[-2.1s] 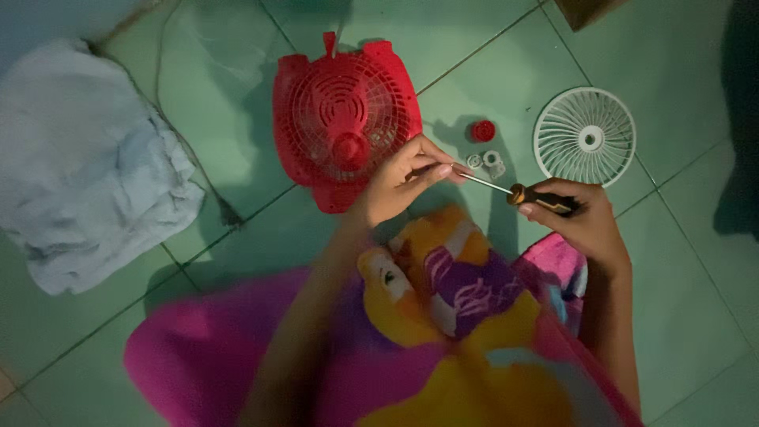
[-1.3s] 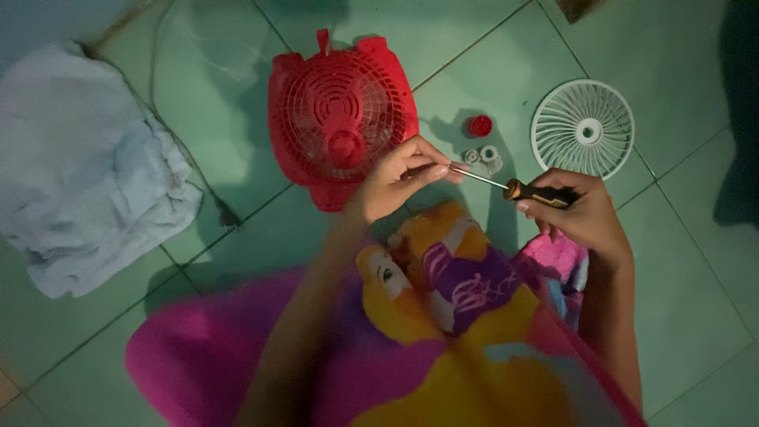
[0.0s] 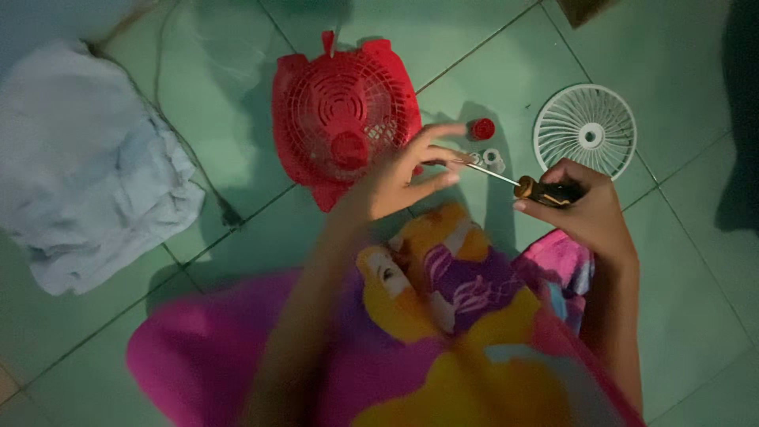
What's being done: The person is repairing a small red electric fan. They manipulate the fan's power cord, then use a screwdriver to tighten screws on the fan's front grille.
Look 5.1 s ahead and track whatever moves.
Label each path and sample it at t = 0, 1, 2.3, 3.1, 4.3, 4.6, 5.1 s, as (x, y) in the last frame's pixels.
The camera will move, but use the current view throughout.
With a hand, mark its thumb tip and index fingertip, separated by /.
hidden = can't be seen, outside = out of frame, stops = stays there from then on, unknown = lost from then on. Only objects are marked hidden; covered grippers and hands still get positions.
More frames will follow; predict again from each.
black and orange screwdriver: (531, 189) (516, 91) (557, 147) (531, 161) (536, 156) stops
small red electric fan: (346, 122) (337, 118) (350, 143) stops
tiny metal screw: (461, 161) (439, 82) hidden hidden (461, 148) (458, 145) (456, 136)
left hand: (452, 181)/(456, 137) (385, 101)/(369, 65) (432, 159)/(428, 155) (441, 145)/(447, 135) (446, 151)/(452, 132) (445, 150)/(447, 130) (450, 138)/(453, 117)
right hand: (519, 204)/(543, 196) (536, 87)/(529, 90) (583, 139)/(572, 145) (572, 153)/(544, 159) (583, 149)/(554, 158) (584, 148)/(552, 154) (587, 150)/(549, 154)

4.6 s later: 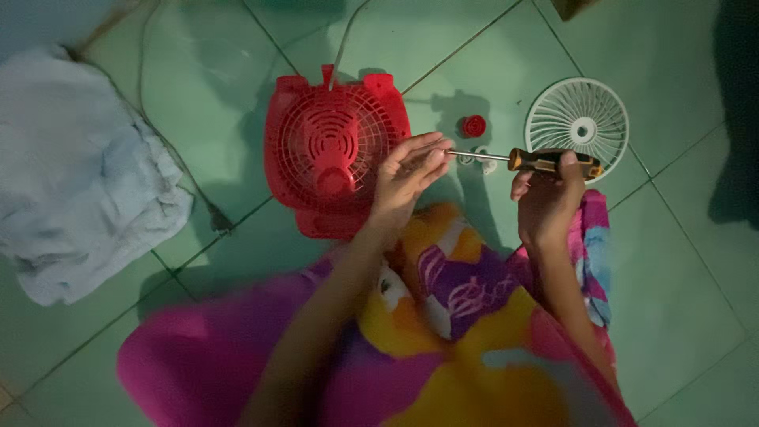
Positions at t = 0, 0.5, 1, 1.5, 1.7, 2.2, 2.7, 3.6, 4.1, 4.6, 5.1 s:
black and orange screwdriver: (529, 161) (529, 159) (526, 159) (519, 159) (537, 147) (485, 115) (553, 143) (562, 138) (572, 100) (570, 114) (552, 127)
tiny metal screw: (448, 151) (446, 142) (449, 140) (452, 139) (465, 128) (419, 128) (440, 104) (440, 104) hidden hidden hidden
left hand: (435, 156)/(437, 136) (439, 146)/(442, 124) (453, 146)/(455, 116) (461, 162)/(458, 113) (394, 131)/(400, 102) (363, 113)/(372, 90) (404, 106)/(401, 107) (436, 106)/(436, 95) (442, 85)/(437, 82) (434, 89)/(432, 82) (469, 76)/(470, 58)
right hand: (573, 154)/(542, 160) (575, 156)/(538, 160) (575, 155)/(537, 157) (567, 155)/(522, 158) (585, 144)/(544, 149) (508, 102)/(496, 118) (583, 134)/(571, 137) (601, 133)/(581, 137) (589, 113)/(577, 111) (592, 126)/(584, 121) (588, 137)/(567, 129)

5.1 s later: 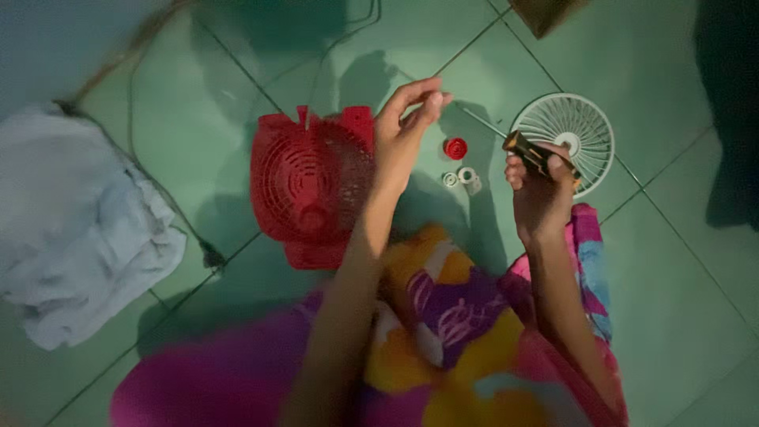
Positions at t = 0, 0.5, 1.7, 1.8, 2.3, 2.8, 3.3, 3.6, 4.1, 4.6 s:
black and orange screwdriver: (522, 147) (529, 166) (535, 176) (536, 176) (531, 176) (521, 174) (509, 138) (469, 135) (538, 156) (553, 172)
tiny metal screw: hidden hidden (435, 160) (438, 160) (442, 155) (441, 164) (421, 152) (404, 158) hidden hidden
left hand: (432, 104)/(433, 85) (413, 158)/(408, 143) (419, 163)/(421, 155) (420, 161)/(423, 151) (454, 168)/(453, 148) (443, 180)/(447, 149) (356, 149)/(345, 119) (354, 146)/(348, 129) (414, 159)/(417, 140) (426, 157)/(425, 151)
right hand: (557, 156)/(538, 148) (580, 170)/(547, 166) (587, 176)/(552, 178) (586, 176)/(548, 179) (545, 178)/(535, 166) (540, 167)/(523, 168) (509, 131)/(508, 132) (462, 129)/(462, 134) (544, 147)/(542, 150) (567, 164)/(556, 169)

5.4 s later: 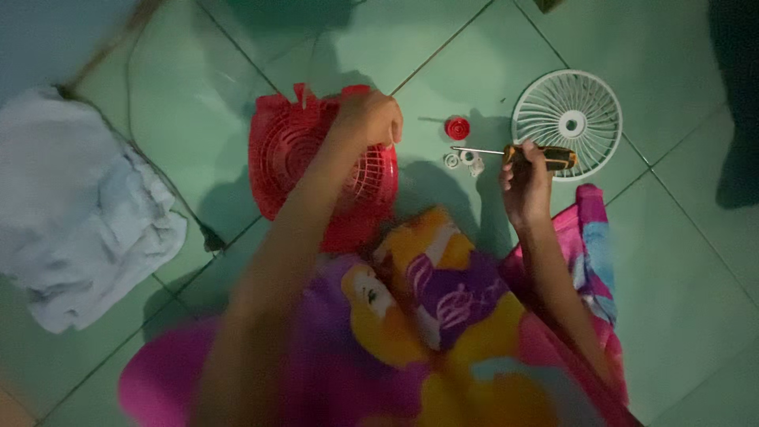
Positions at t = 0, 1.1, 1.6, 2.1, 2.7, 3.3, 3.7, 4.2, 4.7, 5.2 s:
black and orange screwdriver: (519, 154) (523, 150) (437, 115) (413, 113) (396, 121) (387, 118) (387, 124) (381, 123) (391, 119) (396, 118)
small red electric fan: (323, 165) (328, 161) (320, 163) (310, 163) (306, 165) (296, 168) stops
left hand: (383, 143)/(396, 139) (389, 122)/(394, 104) (363, 124)/(354, 114) (359, 126)/(349, 113) (364, 125)/(358, 93) (401, 139)/(401, 102) (382, 146)/(387, 100) (406, 136)/(377, 98) (417, 145)/(390, 88) (413, 137)/(402, 81)
right hand: (531, 145)/(522, 151) (531, 141)/(526, 146) (415, 114)/(435, 123) (390, 116)/(413, 117) (370, 129)/(392, 109) (396, 148)/(393, 80) (381, 139)/(381, 110) (368, 109)/(394, 95) (384, 115)/(422, 103) (408, 141)/(394, 113)

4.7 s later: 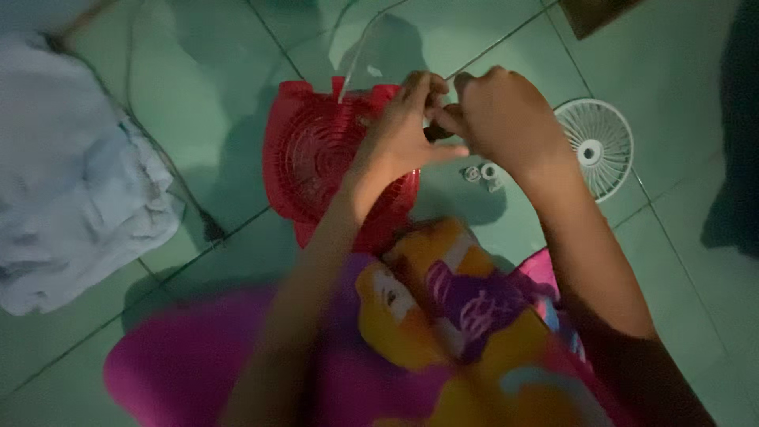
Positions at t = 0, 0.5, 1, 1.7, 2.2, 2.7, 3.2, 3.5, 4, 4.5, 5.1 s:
black and orange screwdriver: (438, 122) (444, 122) (406, 132) (496, 129) (476, 137) (460, 138) (442, 125) (443, 108) (437, 119) (452, 119) (442, 113)
left hand: (458, 151)/(438, 92) (455, 143)/(452, 86) (416, 150)/(406, 103) (408, 137)/(404, 122) (412, 142)/(408, 122) (418, 141)/(412, 123) (451, 156)/(428, 102) (446, 135)/(432, 94) (436, 153)/(438, 112) (455, 144)/(450, 105) (461, 131)/(435, 98)
right hand: (434, 118)/(473, 110) (458, 146)/(446, 116) (409, 133)/(410, 93) (488, 130)/(509, 111) (469, 139)/(490, 124) (443, 144)/(466, 122) (424, 122)/(464, 118) (424, 124)/(450, 91) (435, 133)/(467, 107) (463, 139)/(446, 98) (441, 111)/(476, 106)

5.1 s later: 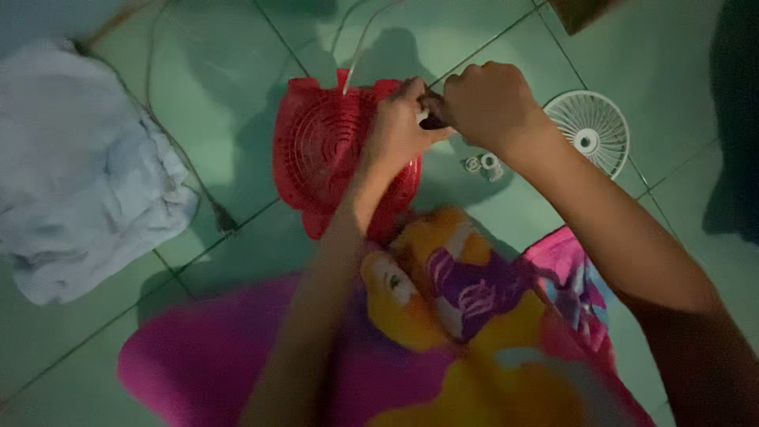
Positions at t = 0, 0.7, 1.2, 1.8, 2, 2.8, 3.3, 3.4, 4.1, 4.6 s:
black and orange screwdriver: (434, 114) (424, 114) (415, 108) (421, 113) (422, 111) (428, 108) (416, 106) (420, 105) (415, 117) (425, 109)
left hand: (453, 131)/(427, 100) (443, 135)/(411, 80) (433, 131)/(413, 99) (450, 145)/(420, 111) (450, 127)/(412, 97) (432, 143)/(426, 115) (435, 129)/(417, 104) (431, 136)/(416, 104) (438, 119)/(415, 97) (426, 139)/(423, 109)
right hand: (434, 112)/(467, 107) (424, 129)/(431, 100) (409, 117)/(431, 97) (433, 124)/(442, 103) (429, 115)/(451, 106) (432, 125)/(434, 96) (423, 112)/(440, 109) (421, 114)/(436, 95) (418, 98)/(434, 99) (430, 125)/(433, 99)

